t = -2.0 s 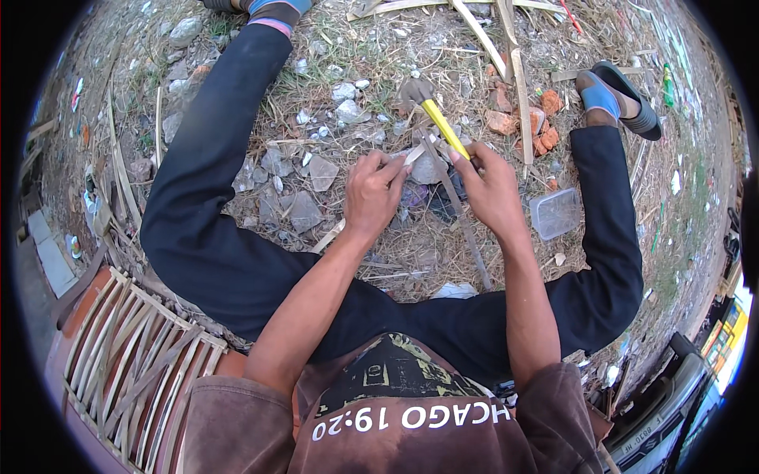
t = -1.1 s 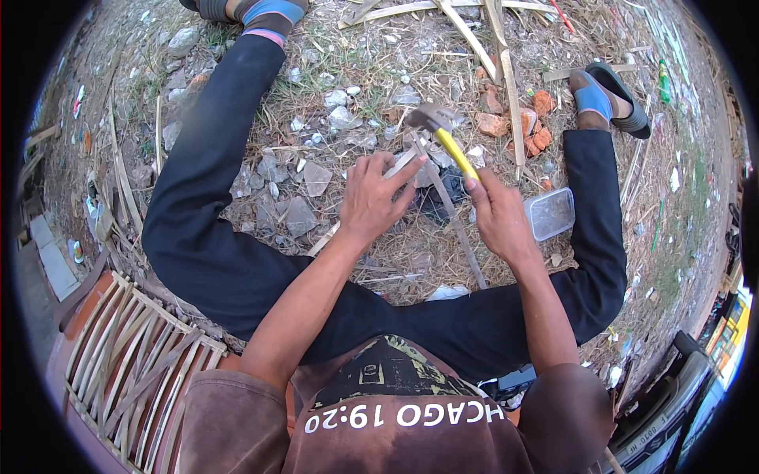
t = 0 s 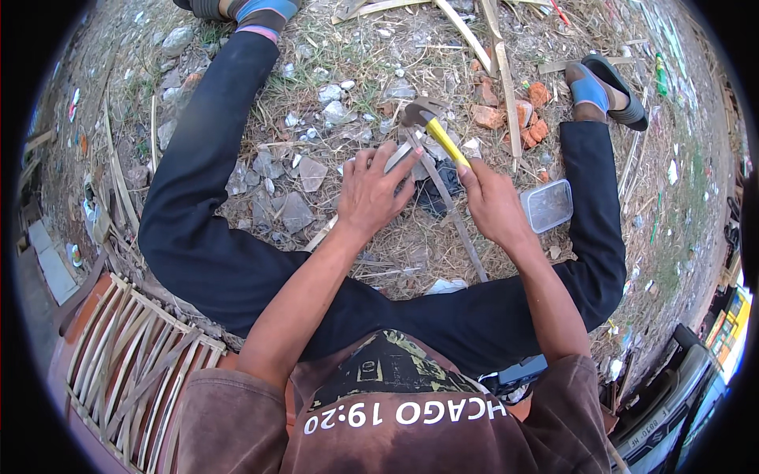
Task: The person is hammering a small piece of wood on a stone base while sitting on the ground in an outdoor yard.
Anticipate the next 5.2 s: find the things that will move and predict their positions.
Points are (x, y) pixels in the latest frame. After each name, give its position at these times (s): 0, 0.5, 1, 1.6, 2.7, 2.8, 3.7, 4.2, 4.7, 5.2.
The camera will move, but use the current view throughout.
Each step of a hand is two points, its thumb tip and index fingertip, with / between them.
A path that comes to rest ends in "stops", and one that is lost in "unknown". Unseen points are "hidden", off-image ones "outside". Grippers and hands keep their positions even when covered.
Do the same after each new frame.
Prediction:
claw hammer with yellow and black handle: (454, 153) (471, 150) (468, 156) (498, 157) (490, 152) (497, 144) (463, 189) (490, 172) (472, 181) (450, 157)
grey-brown bamboo strip: (451, 206) (451, 206) (451, 206) (451, 206) (451, 206) (451, 206) (451, 206) (451, 206) (451, 206) (446, 187)
left hand: (408, 183)/(421, 153) (408, 185)/(421, 152) (410, 181)/(423, 150) (407, 183)/(420, 152) (409, 177)/(424, 150) (407, 179)/(422, 152) (407, 180)/(420, 157) (408, 182)/(424, 161) (408, 183)/(424, 162) (397, 164)/(383, 138)
right hand: (462, 166)/(469, 175) (475, 168)/(477, 176) (477, 173)/(484, 184) (489, 172)/(492, 180) (482, 176)/(490, 181) (489, 172)/(495, 178) (464, 202)/(470, 200) (486, 183)/(488, 178) (473, 189)/(480, 190) (434, 184)/(455, 177)

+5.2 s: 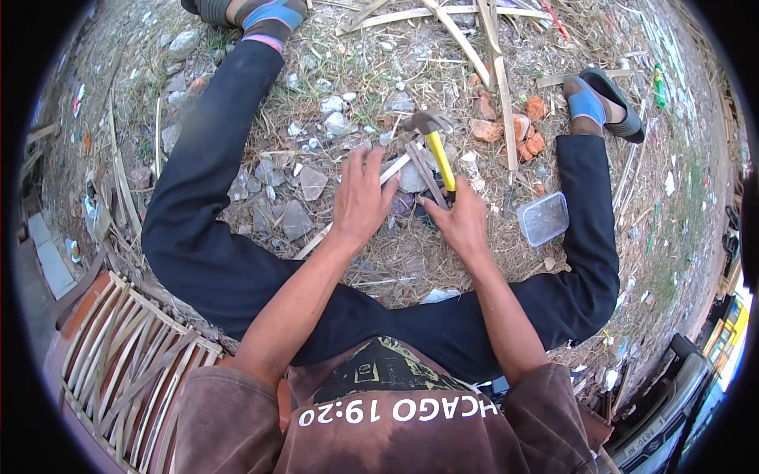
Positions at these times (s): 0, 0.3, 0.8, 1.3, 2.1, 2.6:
claw hammer with yellow and black handle: (445, 169) (451, 167) (442, 160) (434, 140) (402, 56) (408, 131)
pale bamboo strip: (327, 231) (327, 231) (321, 219) (383, 140) (338, 63) (307, 39)
grey-brown bamboo strip: (440, 199) (442, 191) (439, 178) (432, 164) (433, 101) (515, 249)
left hand: (394, 176)/(381, 151) (391, 182)/(381, 172) (388, 162)/(376, 168) (377, 140)/(367, 158) (334, 58)/(324, 79) (304, 42)/(297, 74)
right hand: (429, 195)/(450, 189) (436, 195)/(453, 190) (435, 186)/(448, 175) (432, 165)/(446, 159) (409, 76)/(417, 65) (455, 177)/(456, 171)

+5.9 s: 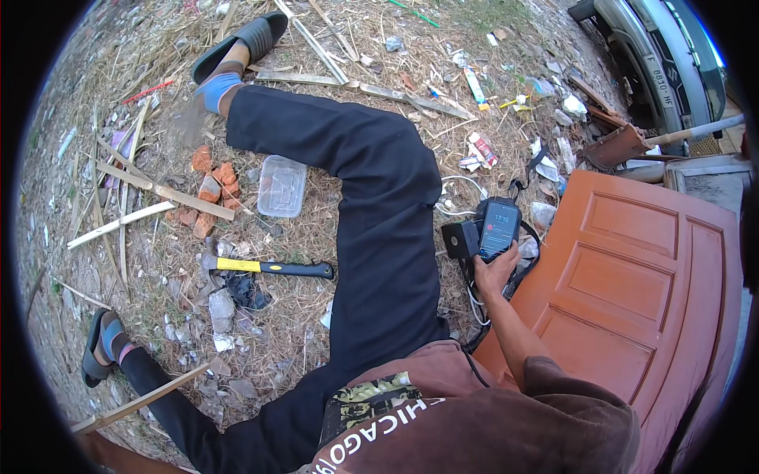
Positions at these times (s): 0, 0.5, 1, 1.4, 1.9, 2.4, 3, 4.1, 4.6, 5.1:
claw hammer with yellow and black handle: (263, 267) (263, 267) (263, 267) (263, 267) (263, 267) (263, 267) (263, 267) (261, 259) (231, 288) (181, 294)
pale bamboo strip: hidden (128, 429) hidden hidden hidden hidden hidden (180, 403) (244, 387) (252, 379)
black smartphone: (498, 229) (494, 218) hidden hidden hidden hidden hidden (460, 249) stops
right hand: (476, 255)/(513, 240) (488, 246)/(524, 225) (121, 307)/(88, 253) (69, 297)/(69, 275) (81, 288)/(92, 268) (90, 292)/(103, 264) (74, 282)/(94, 259) (283, 271)/(264, 245) (262, 290)/(250, 290) (191, 313)/(185, 297)

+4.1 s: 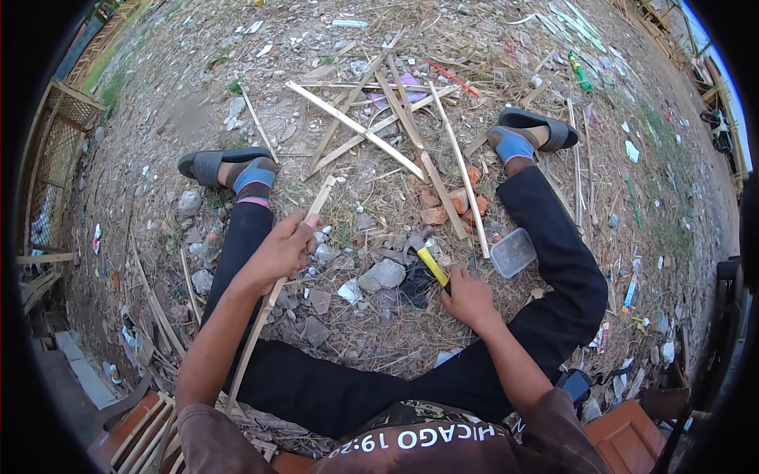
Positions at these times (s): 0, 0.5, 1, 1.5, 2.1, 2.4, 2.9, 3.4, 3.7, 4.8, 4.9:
claw hammer with yellow and black handle: (440, 275) (434, 276) (421, 245) (440, 249) (425, 250) (427, 246) (419, 283) (429, 280) (422, 245) (403, 230) (403, 229)
pale bamboo strip: (277, 288) (318, 328) (336, 330) (361, 343) (355, 352) (362, 354) (378, 283) (381, 278) (381, 281) (358, 359) (358, 359)
left hand: (313, 223)/(320, 228) (350, 279)/(356, 280) (368, 282)/(377, 285) (388, 293)/(395, 293) (378, 293)/(383, 294) (385, 294)/(388, 295) (380, 290)/(373, 291) (378, 290)/(371, 292) (377, 293)/(369, 295) (323, 259)/(317, 247) (325, 260)/(317, 243)
right hand: (442, 296)/(447, 268) (453, 300)/(436, 289) (398, 260)/(407, 247) (456, 230)/(463, 225) (439, 209)/(443, 214) (447, 195)/(448, 207) (445, 268)/(446, 287) (455, 253)/(457, 280) (429, 176)/(434, 202) (407, 157)/(411, 173) (408, 158)/(412, 174)

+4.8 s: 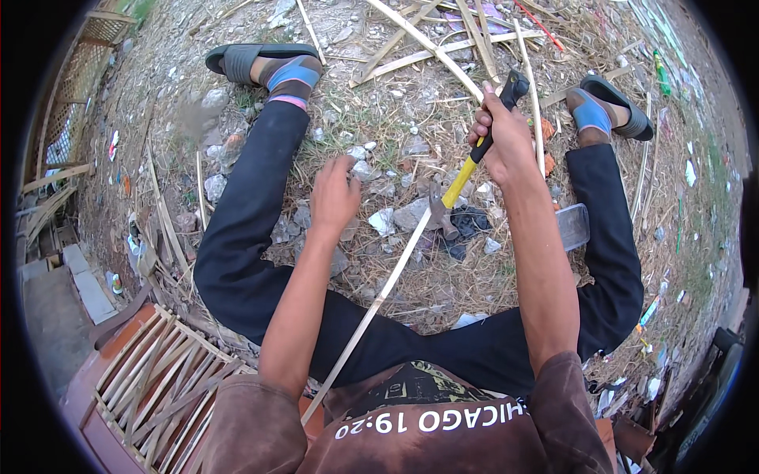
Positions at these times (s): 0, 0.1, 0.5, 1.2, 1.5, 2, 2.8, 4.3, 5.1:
claw hammer with yellow and black handle: (468, 168) (469, 167) (472, 169) (470, 161) (465, 154) (473, 162) (472, 165) (546, 225) (533, 255)
pale bamboo strip: (377, 303) (377, 303) (377, 303) (377, 303) (377, 303) (402, 269) (406, 264) (351, 234) (310, 56)
small whitish stone: (364, 172) (363, 173) (361, 179) (422, 214) (425, 219) (424, 222) (424, 222) hidden hidden
left hand: (359, 180)/(354, 165) (360, 182)/(355, 160) (362, 187)/(352, 170) (425, 224)/(417, 211) (430, 228)/(420, 212) (397, 276)/(395, 267) (402, 272)/(406, 273) (354, 224)/(365, 219) (331, 61)/(356, 34)
right hand: (486, 87)/(487, 106) (488, 88)/(488, 107) (493, 92)/(489, 106) (480, 84)/(484, 102) (473, 79)/(476, 96) (491, 88)/(492, 104) (501, 90)/(496, 104) (608, 193)/(598, 208) (561, 219)/(558, 233)

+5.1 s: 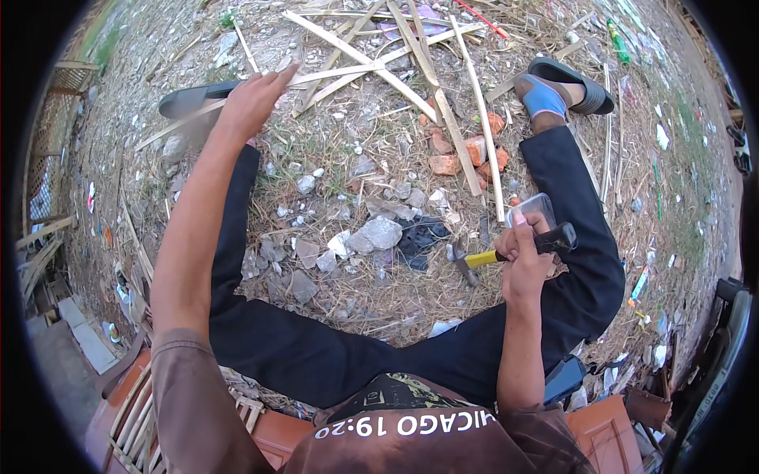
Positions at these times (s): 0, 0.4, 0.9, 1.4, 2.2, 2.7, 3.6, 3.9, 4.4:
claw hammer with yellow and black handle: (493, 256) (499, 254) (499, 257) (502, 256) (505, 249) (502, 239) (504, 244) (499, 242) (495, 240)
pale bamboo strip: (255, 90) (271, 93) stops
left hand: (273, 93)/(293, 62) (381, 215)/(381, 194) (394, 216)/(393, 193) (385, 230)/(382, 215) (377, 229)/(379, 210) (373, 224)/(372, 214) (375, 229)/(377, 219) stops
right hand: (518, 215)/(517, 229) (527, 213)/(524, 227) (524, 219)/(522, 231) (522, 219)/(519, 231) (493, 216)/(494, 229) (478, 221)/(478, 231) (474, 227)/(474, 232) (469, 226)/(470, 235) (464, 227)/(466, 236)

